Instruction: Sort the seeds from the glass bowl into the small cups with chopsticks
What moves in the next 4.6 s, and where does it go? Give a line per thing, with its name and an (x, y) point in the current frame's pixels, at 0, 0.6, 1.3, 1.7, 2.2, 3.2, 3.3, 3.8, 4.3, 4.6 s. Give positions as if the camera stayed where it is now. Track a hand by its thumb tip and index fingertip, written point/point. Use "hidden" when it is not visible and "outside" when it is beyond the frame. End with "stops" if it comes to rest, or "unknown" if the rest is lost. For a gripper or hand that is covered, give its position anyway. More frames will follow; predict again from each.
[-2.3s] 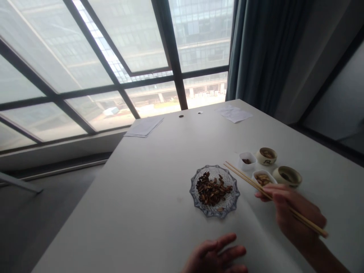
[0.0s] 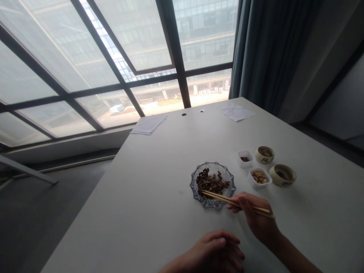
pair of wooden chopsticks: (236, 203) (266, 188) (236, 198) (281, 177) (277, 182) (244, 192) (257, 187) outside (321, 210) (242, 201)
right hand: (239, 198)/(230, 203) (270, 180)/(259, 181) (239, 193)/(231, 199) (283, 169)/(273, 172) (281, 174)/(271, 175) (247, 185)/(241, 189) (262, 179)/(254, 181) outside (333, 204)/(313, 204) (248, 194)/(240, 199)

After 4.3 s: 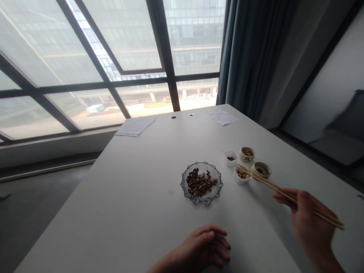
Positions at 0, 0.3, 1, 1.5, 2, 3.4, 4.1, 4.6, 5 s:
pair of wooden chopsticks: (288, 195) (228, 194) (248, 175) (263, 172) (253, 178) (233, 189) (239, 185) (270, 173) (243, 184)
right hand: (295, 189)/(283, 191) (233, 187)/(226, 192) (251, 168)/(243, 171) (263, 166)/(258, 167) (256, 172)/(248, 171) (238, 184)/(230, 185) (242, 179)/(237, 180) (274, 165)/(266, 168) (248, 178)/(241, 180)

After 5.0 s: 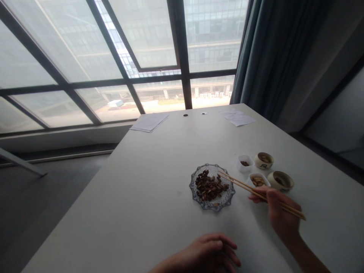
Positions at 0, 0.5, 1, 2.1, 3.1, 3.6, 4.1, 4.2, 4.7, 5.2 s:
pair of wooden chopsticks: (261, 195) (241, 195) (249, 195) (246, 198) (246, 195) (243, 195) (241, 194) (241, 195) (244, 195) (246, 196)
right hand: (268, 189)/(258, 190) (245, 195)/(237, 193) (256, 190)/(246, 191) (249, 195)/(241, 198) (249, 192)/(241, 191) (243, 192)/(237, 193) (240, 190)/(236, 195) (241, 191)/(236, 195) (243, 190)/(238, 197) (245, 190)/(239, 194)

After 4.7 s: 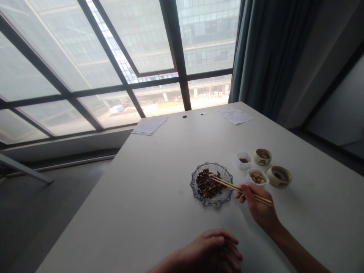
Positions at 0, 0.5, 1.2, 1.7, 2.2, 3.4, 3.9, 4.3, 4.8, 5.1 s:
pair of wooden chopsticks: (242, 191) (244, 192) (247, 193) (275, 196) (313, 201) (281, 180) (253, 194) (248, 196) (279, 184) (279, 184)

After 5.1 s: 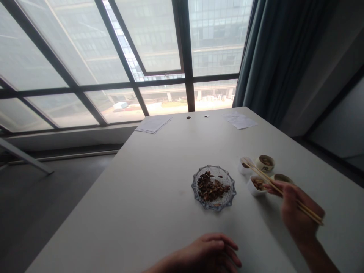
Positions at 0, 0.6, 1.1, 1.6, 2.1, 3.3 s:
pair of wooden chopsticks: (283, 192) (251, 202) (288, 191) (270, 201) (255, 189) (287, 154)
left hand: (224, 243)/(236, 250) (224, 243)/(236, 250) (223, 243)/(235, 250) (223, 246)/(235, 250) outside/(258, 267) outside/(266, 262)
right hand: (283, 186)/(273, 184) (247, 200)/(242, 202) (288, 185)/(279, 184) (270, 197)/(261, 195) (252, 182)/(248, 192) (274, 144)/(271, 154)

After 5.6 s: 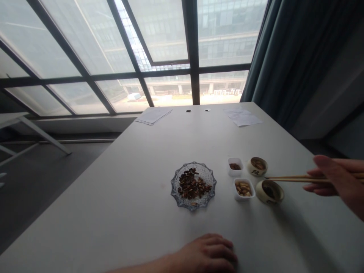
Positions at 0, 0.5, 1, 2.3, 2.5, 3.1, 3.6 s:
pair of wooden chopsticks: hidden (300, 177) (216, 190) (217, 187) (218, 187) (284, 175) (221, 186)

